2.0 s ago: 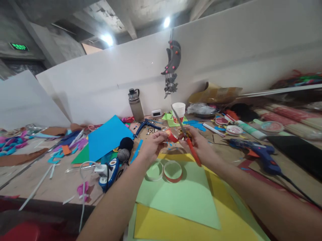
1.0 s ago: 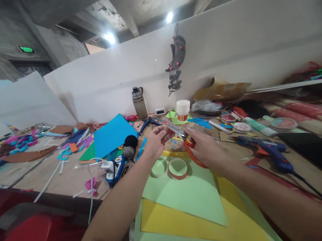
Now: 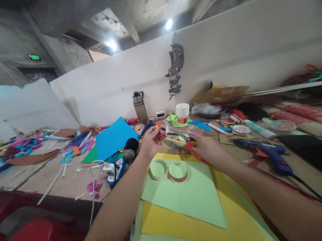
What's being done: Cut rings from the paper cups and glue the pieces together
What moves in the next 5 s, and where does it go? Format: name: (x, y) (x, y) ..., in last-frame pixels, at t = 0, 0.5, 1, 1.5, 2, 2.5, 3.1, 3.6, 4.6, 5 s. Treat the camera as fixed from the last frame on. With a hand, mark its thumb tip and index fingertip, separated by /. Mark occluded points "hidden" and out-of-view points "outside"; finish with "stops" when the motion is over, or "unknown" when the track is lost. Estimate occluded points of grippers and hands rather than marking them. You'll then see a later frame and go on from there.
red and yellow handled scissors: (188, 139) (192, 136) (195, 132) (192, 135) (187, 139) (185, 143) (183, 144) (186, 140) (185, 138) (192, 134)
red patterned paper cup ring: (163, 128) (165, 129) (179, 138) (176, 135) (159, 126) (160, 127) (159, 127) (160, 129) (162, 129) (176, 136)
left hand: (159, 127)/(158, 130) (166, 131)/(162, 130) (175, 139)/(174, 137) (181, 141)/(177, 129) (159, 125)/(156, 122) (160, 127)/(160, 120) (160, 128)/(159, 121) (159, 127)/(156, 123) (166, 132)/(158, 120) (182, 145)/(172, 122)
right hand: (188, 144)/(189, 140) (185, 137)/(184, 131) (185, 137)/(185, 125) (181, 140)/(183, 129) (182, 142)/(180, 135) (181, 147)/(178, 141) (184, 146)/(181, 142) (180, 144)/(182, 144) (179, 144)/(180, 143) (181, 135)/(183, 135)

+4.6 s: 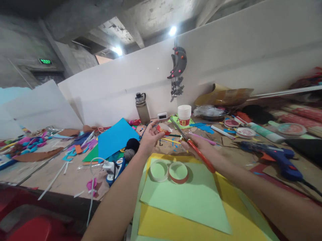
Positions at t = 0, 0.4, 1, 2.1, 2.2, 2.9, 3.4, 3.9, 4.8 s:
red and yellow handled scissors: (187, 139) (193, 134) (192, 136) (194, 133) (193, 134) (188, 138) (188, 139) (188, 139) (190, 138)
red patterned paper cup ring: (163, 129) (178, 135) (178, 134) (171, 132) (168, 130) (167, 131) (166, 131) (164, 130) (169, 138)
left hand: (167, 132)/(160, 120) (183, 145)/(173, 122) (177, 135)/(175, 132) (176, 139)/(170, 125) (173, 136)/(166, 122) (173, 139)/(166, 124) (170, 136)/(167, 125) (163, 131)/(165, 125) (172, 143)/(169, 133)
right hand: (179, 144)/(181, 144) (182, 134)/(184, 136) (181, 136)/(181, 141) (184, 133)/(187, 140) unknown

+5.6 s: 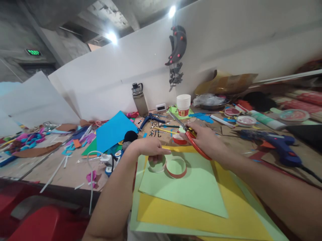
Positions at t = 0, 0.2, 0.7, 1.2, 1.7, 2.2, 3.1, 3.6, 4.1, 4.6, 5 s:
red and yellow handled scissors: (187, 130) (187, 129) (186, 128) (182, 135) (180, 136) (181, 135) (182, 132) stops
white paper cup ring: (157, 163) (157, 160) (160, 127) (159, 120) (159, 121) (159, 121) (160, 121) (159, 121) (159, 120) stops
red paper cup ring: (176, 167) (171, 160) (173, 154) stops
left hand: (174, 156)/(160, 164) (166, 159)/(157, 163) (166, 127)/(161, 133) (163, 117)/(160, 123) (162, 117)/(159, 122) (161, 117)/(159, 122) (163, 119)/(163, 122) (164, 118)/(163, 122) (165, 119)/(165, 123) (165, 120)/(164, 123) (163, 117)/(162, 122)
right hand: (182, 133)/(184, 130) (182, 133)/(183, 129) (179, 133)/(177, 125) (176, 139)/(177, 139) (175, 140)/(177, 141) (176, 139)/(178, 138) (182, 136)/(182, 128) (184, 136)/(182, 126) (182, 136)/(183, 125) (186, 135)/(183, 125) (187, 135)/(183, 126)

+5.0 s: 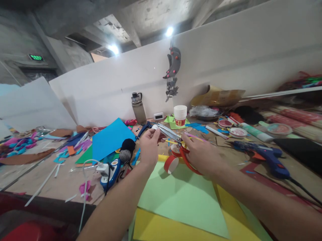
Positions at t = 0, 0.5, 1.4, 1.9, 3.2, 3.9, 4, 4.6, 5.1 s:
left hand: (162, 127)/(161, 132) (163, 127)/(161, 132) (161, 128)/(161, 131) (167, 133)/(167, 135) (163, 130)/(163, 134) (163, 127)/(160, 133) (162, 127)/(160, 133) (161, 130)/(160, 134) (163, 132)/(162, 136)
right hand: (184, 145)/(181, 136) (186, 144)/(182, 135) (184, 145)/(181, 136) (185, 144)/(182, 134) (187, 145)/(182, 135) (184, 145)/(182, 137) (185, 145)/(182, 138) (184, 147)/(182, 143) (184, 145)/(184, 144)

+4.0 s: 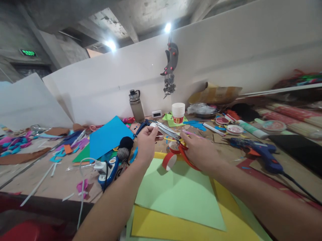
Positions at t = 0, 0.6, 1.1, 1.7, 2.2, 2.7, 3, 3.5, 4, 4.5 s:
left hand: (159, 125)/(157, 130) (159, 127)/(158, 132) (161, 129)/(160, 134) (161, 126)/(160, 131) (159, 127)/(157, 132) (163, 130)/(161, 136) (162, 129)/(161, 135) (158, 125)/(157, 130) (159, 125)/(157, 131) (159, 127)/(158, 133)
right hand: (183, 142)/(180, 135) (181, 144)/(180, 141) stops

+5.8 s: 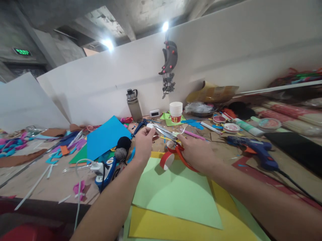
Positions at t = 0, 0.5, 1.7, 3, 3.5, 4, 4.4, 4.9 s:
left hand: (157, 125)/(155, 132) (158, 126)/(155, 133) (162, 131)/(162, 136) (163, 131)/(161, 134) (159, 129)/(157, 132) (163, 129)/(159, 133) (161, 130)/(160, 134) (161, 129)/(156, 133)
right hand: (182, 143)/(179, 141) (181, 144)/(178, 140) (176, 143)/(178, 140) (181, 142)/(180, 138) (178, 142)/(180, 141) (178, 143)/(179, 138) (180, 143)/(180, 139) (176, 141)/(176, 136)

